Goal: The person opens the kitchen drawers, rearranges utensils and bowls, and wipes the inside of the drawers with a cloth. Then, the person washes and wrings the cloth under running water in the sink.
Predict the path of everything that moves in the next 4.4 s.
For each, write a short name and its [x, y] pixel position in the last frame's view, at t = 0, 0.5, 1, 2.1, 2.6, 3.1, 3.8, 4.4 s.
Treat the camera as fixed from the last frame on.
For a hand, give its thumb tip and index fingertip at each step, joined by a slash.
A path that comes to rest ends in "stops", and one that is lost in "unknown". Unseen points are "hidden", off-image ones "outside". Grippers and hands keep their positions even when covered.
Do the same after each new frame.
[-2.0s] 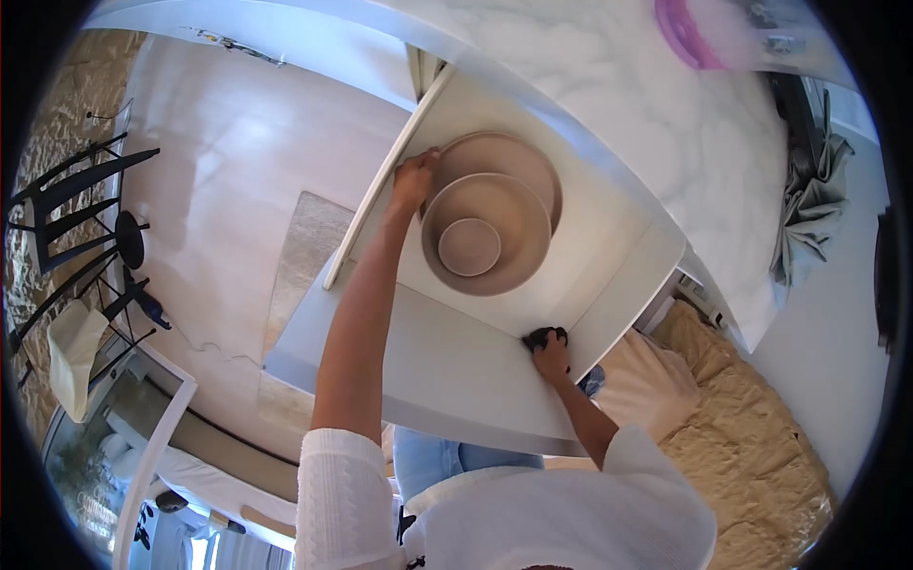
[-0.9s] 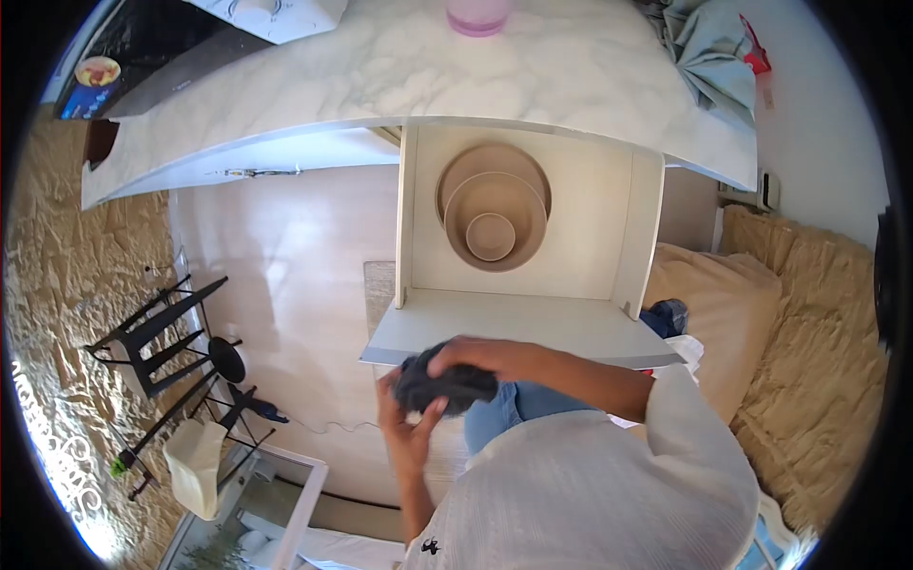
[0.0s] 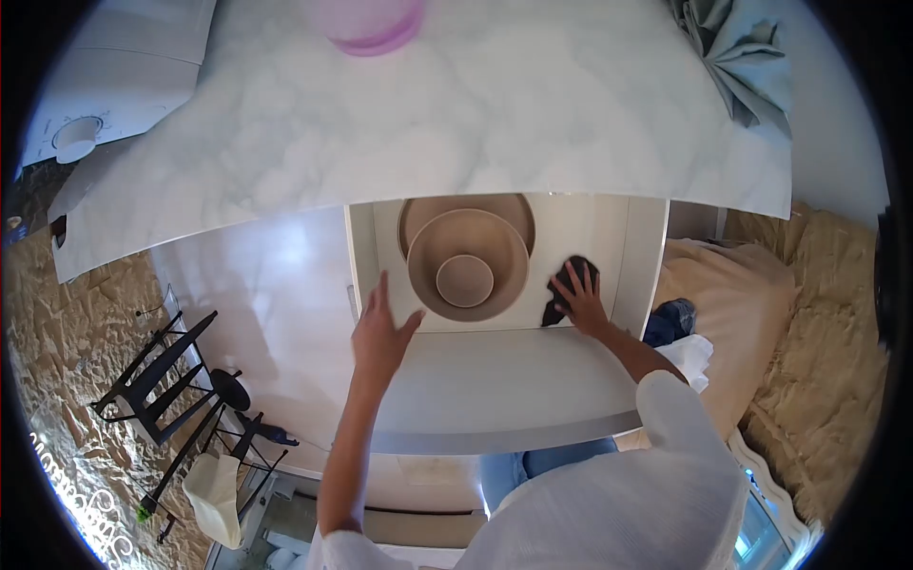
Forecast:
black cleaning cloth: [571, 286] [516, 303] [461, 318] [345, 434] [670, 395] [565, 393] [38, 348] [42, 289]
white kitchen drawer: [506, 306] [506, 306] [506, 306] [506, 306] [528, 287] [530, 266] [105, 433] hidden
left hand: [412, 310]/[385, 275] [403, 218]/[400, 208] [393, 262]/[376, 236] [317, 440]/[327, 412] [306, 368]/[322, 337] [300, 282]/[316, 266] [81, 379]/[84, 377] [50, 315]/[52, 312]
right hand: [557, 305]/[554, 276] [594, 197]/[603, 178] [476, 334]/[450, 323] [351, 455]/[336, 436] [658, 385]/[655, 371] [570, 352]/[554, 336] [83, 286]/[59, 265] [62, 293]/[53, 291]

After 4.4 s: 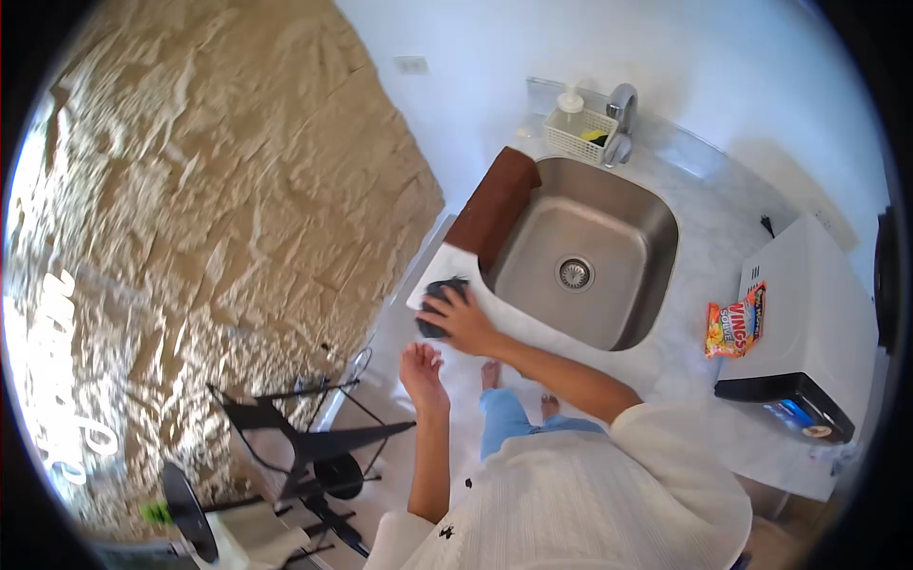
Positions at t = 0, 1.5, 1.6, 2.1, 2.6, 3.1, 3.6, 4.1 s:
black cleaning cloth: [441, 306] [563, 281] [566, 274] [577, 223] [599, 265] [596, 294] stops
orange Wings detergent packet: [733, 323] [733, 323] [733, 323] [733, 323] [733, 323] [734, 315] [674, 301] [656, 293]
left hand: [410, 347]/[419, 350] [610, 202]/[596, 198] [605, 196]/[590, 192] [584, 177]/[587, 179] [636, 231]/[617, 240] [662, 266]/[668, 254] [639, 266]/[639, 265] [618, 295]/[616, 296]
right hand: [441, 339]/[423, 314] [559, 255]/[570, 261] [563, 235]/[575, 248] [579, 171]/[595, 171] [687, 307]/[705, 309] [725, 332]/[724, 339] [694, 316]/[696, 321] [677, 294]/[687, 294]

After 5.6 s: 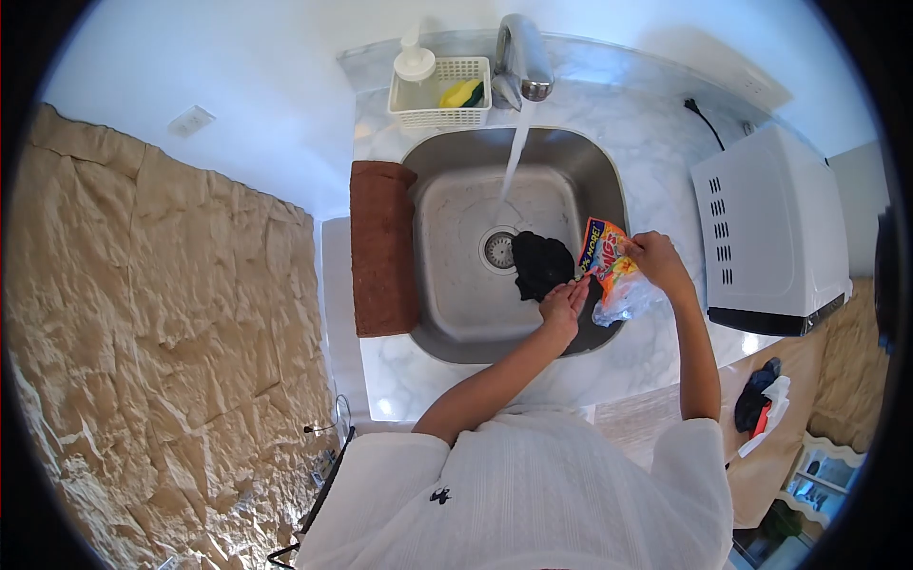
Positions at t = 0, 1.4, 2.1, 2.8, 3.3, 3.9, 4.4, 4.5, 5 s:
black cleaning cloth: [542, 265] [542, 265] [542, 265] [542, 265] [542, 266] [480, 180] [531, 213] [531, 214] [503, 212]
orange Wings detergent packet: [611, 259] [600, 276] [628, 272] [710, 254] stops
left hand: [572, 281]/[566, 283] [579, 275]/[581, 275] [616, 275]/[611, 259] [515, 277]/[503, 279] [521, 261]/[523, 265] [465, 179]/[473, 178] [511, 196]/[508, 203] [500, 205]/[499, 207] [469, 199]/[472, 207]
right hand: [624, 244]/[635, 254] [609, 247]/[612, 262] [646, 285]/[642, 280] [616, 275]/[613, 264] [546, 254]/[555, 252] [461, 175]/[465, 169] [545, 194]/[554, 184] [555, 198]/[567, 193] [532, 186]/[540, 184]

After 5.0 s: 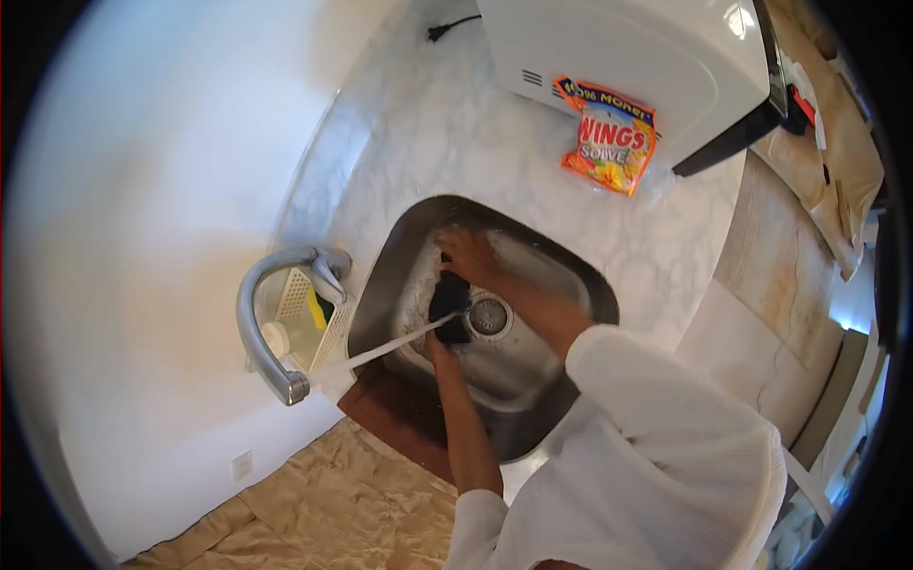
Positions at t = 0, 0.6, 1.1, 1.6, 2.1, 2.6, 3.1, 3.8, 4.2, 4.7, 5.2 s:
black cleaning cloth: [449, 304] [448, 304] [451, 309] [429, 303] [431, 290] [453, 308] [469, 291] [436, 348] [456, 328] [432, 351] [454, 319]
left hand: [423, 323]/[434, 316] [418, 326]/[429, 317] [435, 313]/[431, 308] [427, 309]/[429, 297] [424, 313]/[434, 299] [418, 319]/[427, 310] [427, 297]/[428, 292] [427, 347]/[420, 348] [404, 306]/[403, 299] [394, 345]/[383, 337] [403, 316]/[410, 310]
right hand: [438, 270]/[442, 257] [450, 263]/[453, 243] [443, 275]/[438, 258] [422, 338]/[431, 333] [442, 298]/[444, 280] [450, 266]/[450, 250] [446, 288]/[445, 278] [402, 367]/[395, 349] [387, 321]/[414, 318] [373, 377]/[377, 344] [426, 266]/[426, 247]

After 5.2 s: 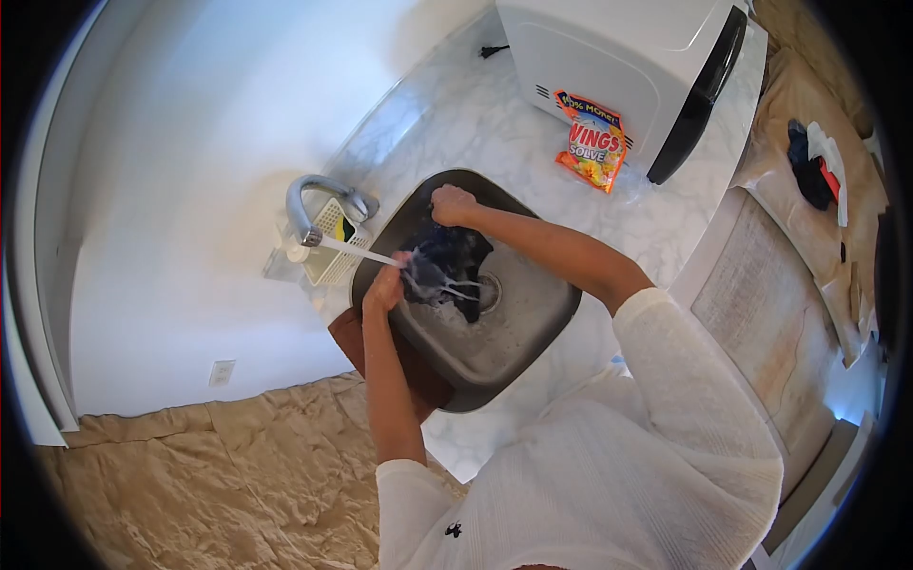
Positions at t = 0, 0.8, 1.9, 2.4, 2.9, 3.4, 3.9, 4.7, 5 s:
black cleaning cloth: [447, 266] [440, 268] [419, 275] [416, 274] [430, 270] [408, 283] [408, 275] [450, 257] [448, 266]
left hand: [406, 250]/[414, 252] [406, 243]/[405, 242] [383, 275]/[390, 269] [392, 243]/[387, 237] [378, 244]/[384, 240] [336, 255]/[331, 227] [355, 245]/[348, 217] [456, 265]/[451, 237] [450, 292]/[437, 280]
right hand: [435, 216]/[439, 204] [422, 248]/[425, 230] [375, 261]/[375, 247] [396, 259]/[380, 236] [395, 276]/[377, 245] [363, 286]/[364, 289] [366, 273]/[363, 278] [459, 244]/[459, 252] [441, 241]/[444, 245]

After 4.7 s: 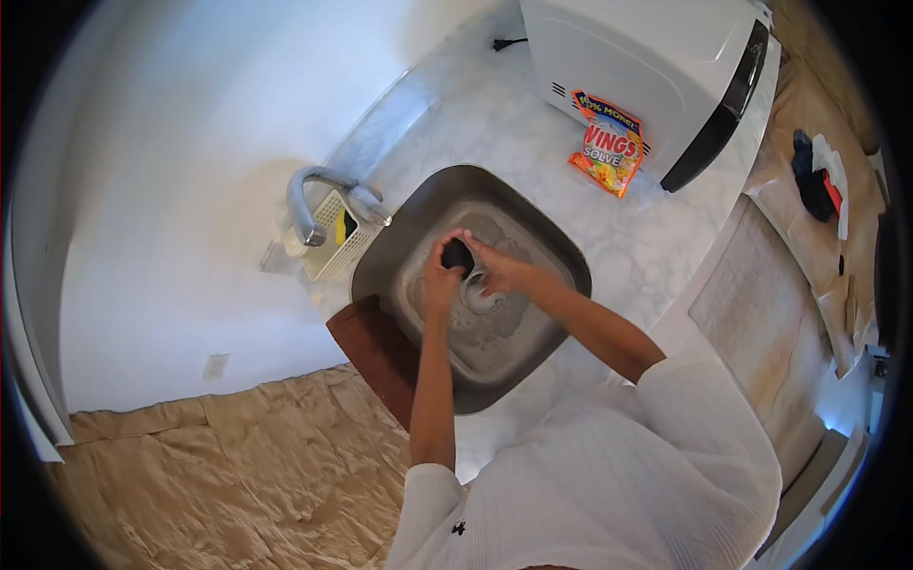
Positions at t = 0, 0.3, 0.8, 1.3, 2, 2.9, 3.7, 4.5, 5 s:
black cleaning cloth: [456, 256] [453, 265] [466, 279] [442, 275] hidden hidden [526, 333] [730, 413] [782, 431]
left hand: [462, 266]/[459, 237] [455, 293]/[443, 281] [464, 297]/[453, 271] [422, 271]/[427, 266] [441, 241]/[430, 267] [522, 294]/[518, 310] [473, 382]/[468, 381] [632, 429]/[622, 417] [759, 457]/[757, 446]
right hand: [466, 243]/[466, 251] [446, 239]/[448, 242] [438, 252]/[438, 255] [445, 228]/[439, 228] [418, 366]/[440, 337] [457, 347]/[456, 327] [507, 364]/[542, 312] [520, 359]/[523, 326] [771, 441]/[798, 416]

